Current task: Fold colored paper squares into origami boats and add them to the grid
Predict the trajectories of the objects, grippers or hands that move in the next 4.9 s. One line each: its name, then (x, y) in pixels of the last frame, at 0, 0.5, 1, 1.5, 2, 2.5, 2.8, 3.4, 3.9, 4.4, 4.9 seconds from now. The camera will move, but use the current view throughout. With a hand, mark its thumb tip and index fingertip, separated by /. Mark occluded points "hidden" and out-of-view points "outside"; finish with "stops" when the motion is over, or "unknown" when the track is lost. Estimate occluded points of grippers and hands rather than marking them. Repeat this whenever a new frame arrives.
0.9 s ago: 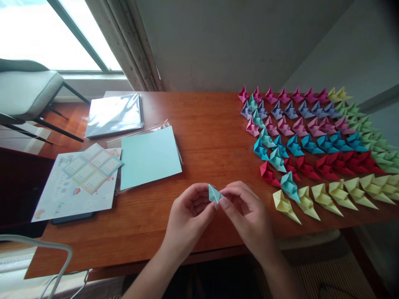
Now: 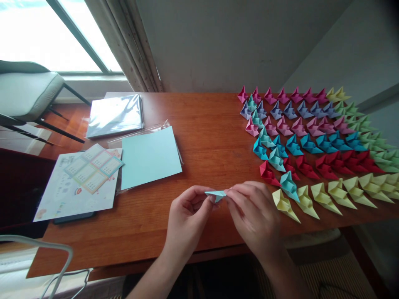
left hand: (220, 196)/(217, 196) (223, 197)/(218, 196) (215, 193)/(220, 195) (215, 190)/(215, 190) (217, 196)/(221, 188) (227, 205)/(222, 203) (220, 196)/(220, 200) (219, 195)/(218, 208) (219, 193)/(217, 205) (220, 195)/(218, 205) (220, 196)/(220, 205)
right hand: (230, 196)/(224, 193) (226, 197)/(216, 195) (228, 198)/(216, 195) (224, 200)/(214, 194) (223, 198)/(219, 198) (220, 200)/(219, 203) (226, 193)/(222, 209) (221, 198)/(219, 207) (225, 195)/(221, 204) (221, 198)/(218, 205) (219, 197)/(218, 201)

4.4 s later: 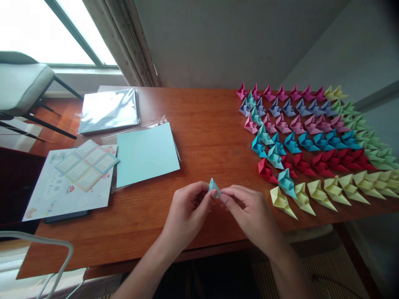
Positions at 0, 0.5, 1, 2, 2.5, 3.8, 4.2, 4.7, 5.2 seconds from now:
light blue origami boat: (214, 188) (214, 188) (215, 191) (220, 194) (219, 199) (217, 197) (216, 200) (215, 201) (218, 199)
left hand: (218, 193)/(216, 203) (218, 194)/(218, 203) (217, 195)/(217, 206) (224, 199)/(221, 206) (215, 204)/(217, 208) (205, 196)/(212, 197) (207, 198)/(213, 202) (208, 201)/(215, 203) (205, 199)/(211, 202)
right hand: (220, 195)/(216, 203) (218, 195)/(216, 199) (218, 194)/(217, 196) (226, 188)/(225, 189) (224, 201)/(221, 202) (227, 202)/(221, 198) (224, 203)/(217, 200) (221, 203)/(216, 204) (228, 203)/(222, 206)

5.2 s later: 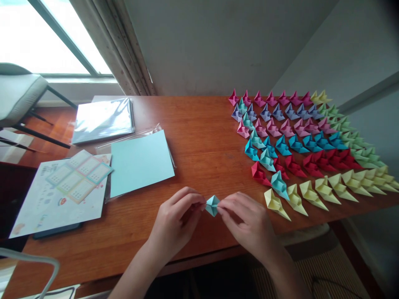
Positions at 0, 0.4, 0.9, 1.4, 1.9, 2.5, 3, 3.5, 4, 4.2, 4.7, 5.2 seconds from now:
light blue origami boat: (213, 205) (216, 205) (218, 204) (213, 204) (211, 205) (210, 208) (210, 208) (211, 212) (275, 220) (299, 223) (292, 214) (291, 212)
left hand: (200, 205)/(206, 208) (199, 205)/(202, 207) (205, 209)/(211, 210) (202, 207)/(209, 209) (193, 207)/(200, 210) (198, 207)/(205, 202) (199, 207)/(203, 201) (195, 204)/(199, 198) (193, 204)/(198, 200) stops
right hand: (223, 208)/(217, 212) (230, 210)/(226, 213) (227, 209)/(223, 212) (230, 207)/(227, 211) (234, 207)/(231, 212) (229, 214)/(225, 216) (219, 211)/(213, 208) (225, 213)/(221, 221) unknown

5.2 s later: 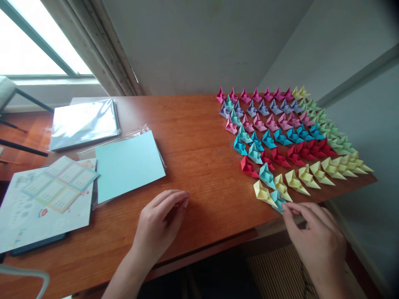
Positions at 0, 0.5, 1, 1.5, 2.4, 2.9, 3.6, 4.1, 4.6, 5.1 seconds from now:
light blue paper square: (130, 165) (130, 165) (130, 165) (130, 165) (130, 165) (130, 165) (130, 165) (124, 166) (146, 165) (188, 208)
card with pastel printed tables: (60, 183) (60, 183) (60, 183) (60, 183) (60, 183) (49, 190) (52, 181) stops
left hand: (184, 203)/(189, 200) (184, 203)/(190, 199) (185, 202)/(190, 199) (185, 202)/(191, 199) (122, 230)/(112, 207) (124, 238)/(104, 212) (119, 239)/(109, 217) (131, 228)/(133, 208) (135, 226)/(135, 207) (139, 223)/(139, 203)
right hand: (285, 206)/(286, 205) (285, 205)/(285, 206) (287, 207)/(288, 206) (266, 213)/(264, 212) (129, 191)/(120, 186) (89, 196)/(85, 185) (83, 176)/(87, 153) (147, 188)/(136, 177) (177, 180)/(164, 178) (227, 232)/(206, 231)

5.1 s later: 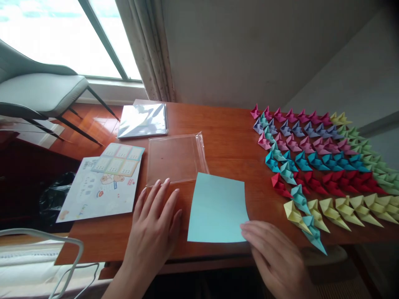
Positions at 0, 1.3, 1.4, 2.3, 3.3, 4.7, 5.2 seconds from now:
light blue paper square: (219, 209) (213, 225) (214, 225) (224, 219) (223, 217) (226, 221) (228, 224)
left hand: (176, 211)/(181, 193) (218, 254)/(223, 231) (217, 252)/(223, 230) (208, 219)/(197, 183) (205, 208)/(199, 206) (207, 210)/(199, 210) (207, 212)/(201, 213)
right hand: (258, 242)/(240, 234) (231, 221)/(226, 206) (231, 219)/(228, 209) (250, 214)/(249, 215) (252, 206)/(253, 205) (256, 207)/(254, 208) (257, 213)/(257, 211)

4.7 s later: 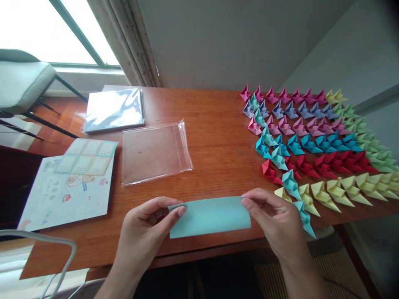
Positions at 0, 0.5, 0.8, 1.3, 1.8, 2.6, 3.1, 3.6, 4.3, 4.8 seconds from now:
light blue paper square: (210, 217) (212, 219) (213, 220) (212, 219) (212, 219) (207, 203) (207, 201) (208, 201) (207, 194) (210, 201)
left hand: (187, 208)/(179, 208) (187, 210)/(182, 210) (187, 209)/(183, 210) (187, 211)/(183, 209) (187, 210)/(183, 209) (183, 192)/(182, 196) (183, 191)/(186, 183) (193, 192)/(193, 195) (200, 210)/(205, 207) (202, 210)/(204, 195)
right hand: (242, 199)/(241, 200) (244, 205)/(244, 203) (244, 206)/(245, 201) (244, 206)/(246, 201) (244, 206)/(245, 202) (231, 187)/(231, 193) (230, 186)/(228, 183) (221, 190)/(222, 190) (214, 202)/(211, 208) (237, 208)/(235, 212)

